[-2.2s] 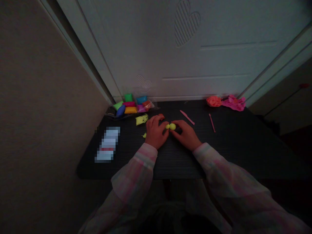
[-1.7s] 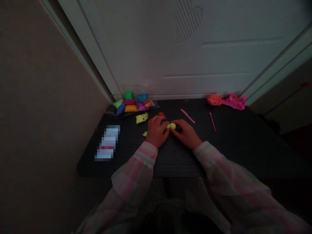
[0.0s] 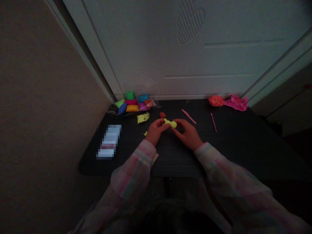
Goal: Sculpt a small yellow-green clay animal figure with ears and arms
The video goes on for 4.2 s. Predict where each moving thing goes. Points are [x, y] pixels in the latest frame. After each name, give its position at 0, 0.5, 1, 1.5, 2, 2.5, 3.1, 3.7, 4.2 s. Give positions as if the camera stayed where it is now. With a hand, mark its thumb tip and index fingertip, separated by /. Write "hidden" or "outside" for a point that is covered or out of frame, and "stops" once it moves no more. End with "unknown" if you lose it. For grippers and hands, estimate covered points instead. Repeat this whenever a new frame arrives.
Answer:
right hand: [173, 129]/[172, 122] [173, 128]/[175, 122] [177, 125]/[177, 118] [177, 127]/[176, 118] [176, 127]/[175, 121] [176, 127]/[175, 123] [170, 129]/[172, 118] [174, 127]/[176, 117] [174, 126]/[174, 121]

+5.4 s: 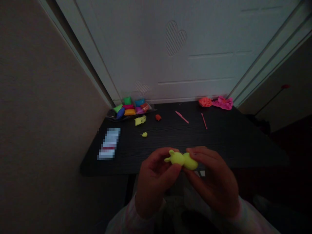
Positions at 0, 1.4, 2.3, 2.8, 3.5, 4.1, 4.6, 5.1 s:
yellow-green clay animal figure: [183, 160] [182, 161] [177, 166] [180, 173] [183, 174] [178, 166] stops
left hand: [179, 166]/[176, 153] [177, 162]/[175, 152] [180, 169]/[176, 157] [188, 182]/[183, 162] [193, 186]/[189, 164] [180, 171]/[178, 158] stops
right hand: [187, 169]/[189, 157] [186, 176]/[190, 155] [201, 173]/[204, 149] [198, 169]/[191, 164] [196, 169]/[193, 172] [193, 170]/[187, 157] [193, 168]/[187, 161] [193, 167]/[188, 162]

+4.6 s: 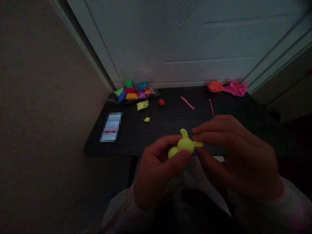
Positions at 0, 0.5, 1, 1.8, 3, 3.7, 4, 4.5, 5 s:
yellow-green clay animal figure: [183, 148] [183, 148] [183, 149] [184, 151] [190, 174] [167, 110] [170, 107] stops
left hand: [185, 152]/[184, 139] [186, 153]/[184, 140] [187, 153]/[186, 141] [190, 156]/[187, 143] [203, 186]/[202, 172] [168, 110]/[166, 106] [172, 107]/[170, 104] [173, 110]/[171, 108] [172, 112]/[170, 105]
right hand: [198, 150]/[192, 143] [198, 149]/[193, 143] [198, 154]/[194, 146] [202, 157]/[201, 146] [214, 176]/[204, 169] [168, 122]/[169, 114] [170, 111]/[171, 109] [173, 113]/[173, 111] [173, 114]/[173, 111]

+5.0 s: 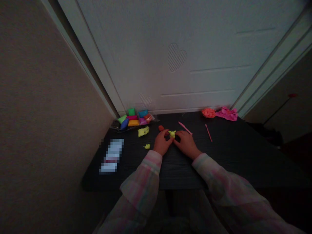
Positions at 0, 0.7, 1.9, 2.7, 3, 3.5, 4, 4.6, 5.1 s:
yellow-green clay lump: [147, 146] [147, 146] [168, 158] [168, 157] [166, 157] [166, 156] [165, 157] stops
left hand: [172, 138]/[170, 130] [166, 139]/[168, 132] [173, 159]/[170, 158] [172, 158]/[170, 157] [171, 158]/[168, 157] [170, 157]/[173, 154] stops
right hand: [173, 139]/[173, 136] [173, 140]/[173, 135] [172, 162]/[168, 155] [172, 161]/[171, 159] [172, 164]/[173, 162] [179, 153]/[175, 150] [174, 157]/[174, 158] [176, 156]/[171, 156] [174, 157]/[173, 160]

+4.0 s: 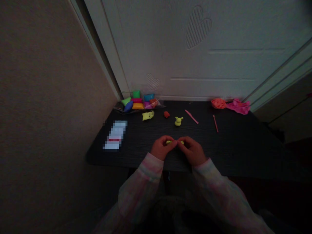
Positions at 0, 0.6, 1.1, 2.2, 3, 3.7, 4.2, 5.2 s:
yellow-green clay lump: [169, 142] [167, 142] [167, 142] [153, 133] [151, 134] stops
tiny yellow-green clay piece: [182, 142] [178, 145] hidden [178, 142] [175, 141] [175, 141] [177, 144] [181, 145]
left hand: [177, 143]/[174, 143] [175, 143]/[174, 141] [175, 143]/[174, 141] [154, 135]/[153, 128] [177, 143]/[178, 142] [174, 142]/[176, 140] [169, 141]/[170, 141] [163, 139]/[165, 137]

